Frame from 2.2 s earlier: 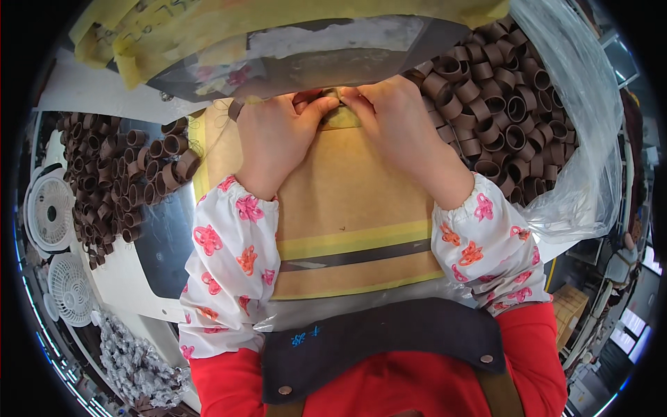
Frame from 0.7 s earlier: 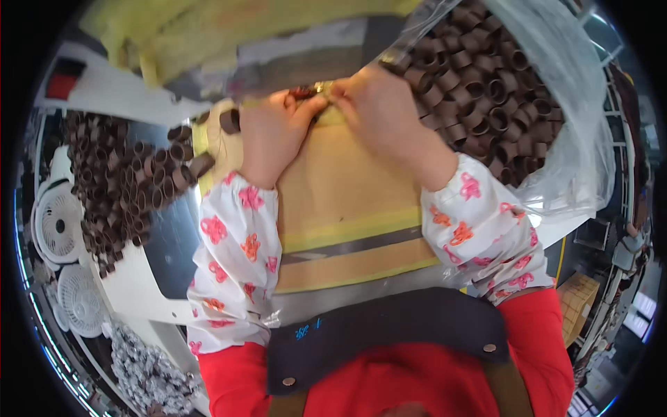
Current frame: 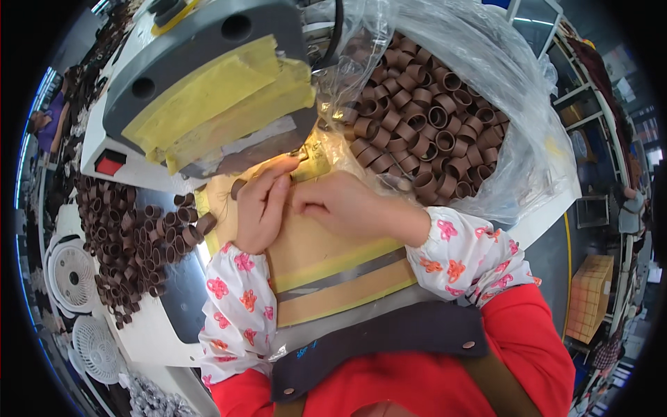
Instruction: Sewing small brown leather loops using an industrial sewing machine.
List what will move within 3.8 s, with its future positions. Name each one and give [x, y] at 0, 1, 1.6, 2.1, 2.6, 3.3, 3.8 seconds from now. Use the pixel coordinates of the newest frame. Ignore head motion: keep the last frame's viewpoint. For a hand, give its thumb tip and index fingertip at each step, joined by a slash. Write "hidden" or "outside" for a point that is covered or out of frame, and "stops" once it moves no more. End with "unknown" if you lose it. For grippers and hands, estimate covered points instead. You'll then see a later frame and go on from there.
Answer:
brown leather loop: [297, 203] [295, 161] [292, 160] [290, 162] [288, 159] [227, 184] [227, 184]
left hand: [287, 172]/[293, 170] [286, 165]/[275, 166] [289, 159]/[276, 160] [286, 161]/[277, 159] [292, 176]/[279, 181] [280, 182]/[273, 160] [285, 178]/[280, 164]
right hand: [307, 212]/[300, 206] [308, 156]/[311, 153] [305, 154]/[311, 150] [302, 155]/[309, 154] [300, 162]/[305, 154] [420, 112]/[420, 105] [316, 170]/[314, 166]

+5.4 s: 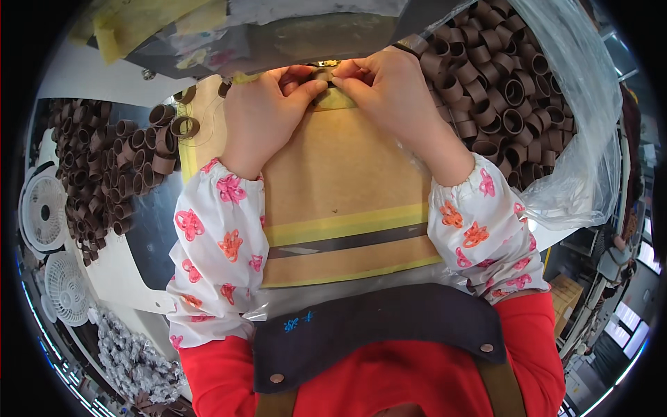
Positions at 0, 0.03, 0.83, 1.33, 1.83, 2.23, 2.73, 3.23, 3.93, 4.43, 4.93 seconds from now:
brown leather loop: [325, 79] [325, 80] [325, 78] [319, 82] [330, 89] [330, 103] [328, 96] [322, 80] stops
left hand: [318, 85]/[301, 77] [319, 84]/[302, 78] [319, 80]/[301, 76] [312, 82]/[297, 76] [322, 99]/[298, 96] [323, 116]/[310, 116] [305, 101]/[308, 94] [313, 87]/[300, 75] [317, 79]/[301, 72] [312, 79]/[303, 70] [313, 81]/[293, 81]
right hand: [351, 82]/[350, 76] [350, 82]/[349, 76] [347, 75]/[352, 73] [340, 79]/[341, 75] [337, 95]/[344, 90] [330, 108]/[326, 104] [339, 122]/[330, 110] [348, 83]/[351, 79] [350, 76]/[352, 74] [341, 73]/[350, 73] [338, 77]/[342, 72]

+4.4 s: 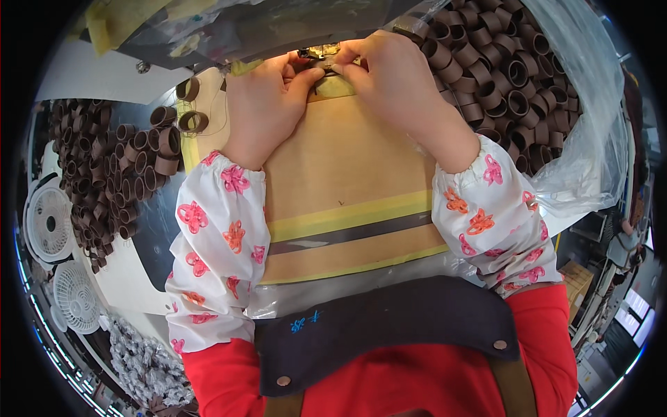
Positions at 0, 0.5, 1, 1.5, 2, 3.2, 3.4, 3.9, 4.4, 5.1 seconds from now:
brown leather loop: [326, 67] [325, 66] [228, 113] stops
brown leather loop: hidden hidden hidden hidden [346, 81] [326, 84] [328, 78] [326, 67] stops
left hand: [311, 70]/[301, 62] [312, 72]/[292, 74] [219, 140]/[211, 153] [310, 82]/[294, 58] [316, 83]/[315, 79] [317, 96]/[310, 76] [323, 90]/[313, 75] [322, 71]/[305, 63] [318, 72]/[303, 68] [319, 68]/[306, 63]
right hand: [340, 62]/[349, 62] [338, 67]/[341, 61] [368, 89]/[376, 83] [440, 42]/[464, 34] [356, 82]/[360, 81] [345, 90]/[346, 78] [343, 85]/[351, 79] [342, 66]/[353, 65] [346, 65]/[354, 66] [339, 66]/[348, 61]

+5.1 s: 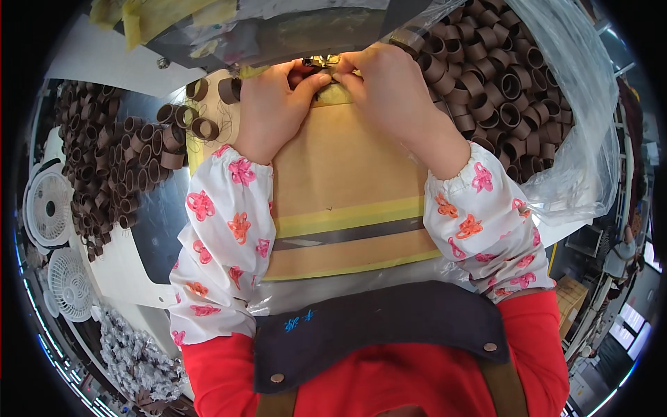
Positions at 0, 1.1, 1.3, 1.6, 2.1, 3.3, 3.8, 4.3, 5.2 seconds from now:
brown leather loop: [229, 91] [229, 91] [240, 92] [187, 118] stops
brown leather loop: [327, 74] [320, 91] [318, 95] [324, 79] [324, 73] [325, 73] [221, 95] stops
brown leather loop: hidden hidden hidden hidden hidden hidden hidden [347, 97] [325, 91]
left hand: [320, 75]/[308, 70] [321, 102]/[319, 98] [306, 100]/[306, 85] [318, 96]/[308, 81] [316, 80]/[301, 76] [318, 78]/[298, 77] [210, 131]/[202, 145] [305, 91]/[297, 66] [318, 102]/[314, 86]
right hand: [339, 74]/[348, 70] [330, 160]/[320, 152] [341, 113]/[337, 102] [347, 89]/[352, 84] [345, 74]/[350, 71] [338, 74]/[346, 72] [412, 59]/[435, 55] [361, 92]/[359, 84] [341, 96]/[348, 84]

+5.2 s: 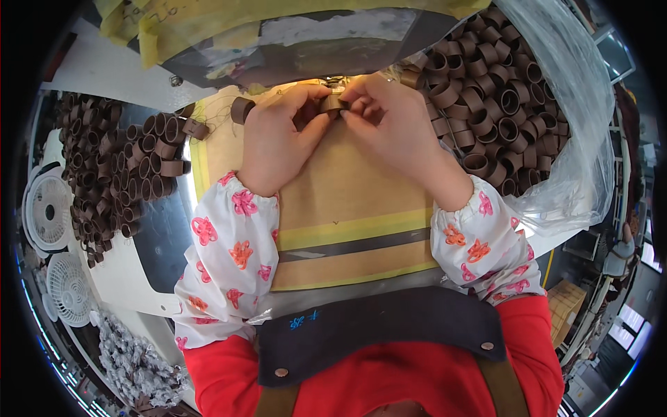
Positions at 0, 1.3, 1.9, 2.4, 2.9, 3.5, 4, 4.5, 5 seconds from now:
brown leather loop: [242, 111] [242, 111] [242, 111] [242, 111] [242, 111] [258, 106] [203, 125] stops
brown leather loop: [332, 105] [334, 89] [327, 91] [335, 94] [332, 105] [334, 111] [330, 90] [334, 89] [335, 93]
left hand: [325, 116]/[320, 100] [325, 95]/[310, 89] [320, 93]/[307, 88] [322, 105]/[305, 100] [313, 115]/[310, 112] [319, 124]/[323, 101] [321, 96]/[307, 86] [326, 91]/[301, 100] [323, 90]/[307, 82]
right hand: [348, 111]/[355, 100] [352, 90]/[360, 87] [343, 90]/[351, 88] [339, 98]/[347, 95] [334, 118]/[330, 111] [342, 124]/[336, 115] [353, 91]/[356, 90] [355, 89]/[357, 88] [348, 88]/[355, 88]

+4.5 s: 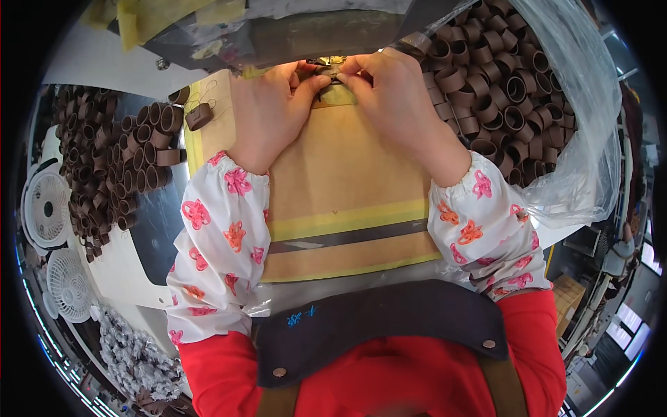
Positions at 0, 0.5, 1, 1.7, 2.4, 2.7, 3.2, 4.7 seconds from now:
brown leather loop: [331, 73] [333, 77] [331, 76] [240, 116] stops
brown leather loop: hidden hidden hidden hidden [350, 95] [332, 88] [332, 87] [328, 74]
left hand: [324, 77]/[298, 87] [321, 76]/[305, 68] [323, 79]/[302, 76] [243, 111]/[240, 88] [334, 108]/[323, 86] [327, 105]/[317, 88] [327, 99]/[314, 86] [320, 76]/[309, 70]
right hand: [354, 75]/[356, 73] [347, 73]/[355, 74] [348, 74]/[354, 75] [438, 83]/[430, 65] [350, 103]/[350, 82] [347, 97]/[352, 82] [349, 92]/[353, 86] [341, 76]/[353, 70]

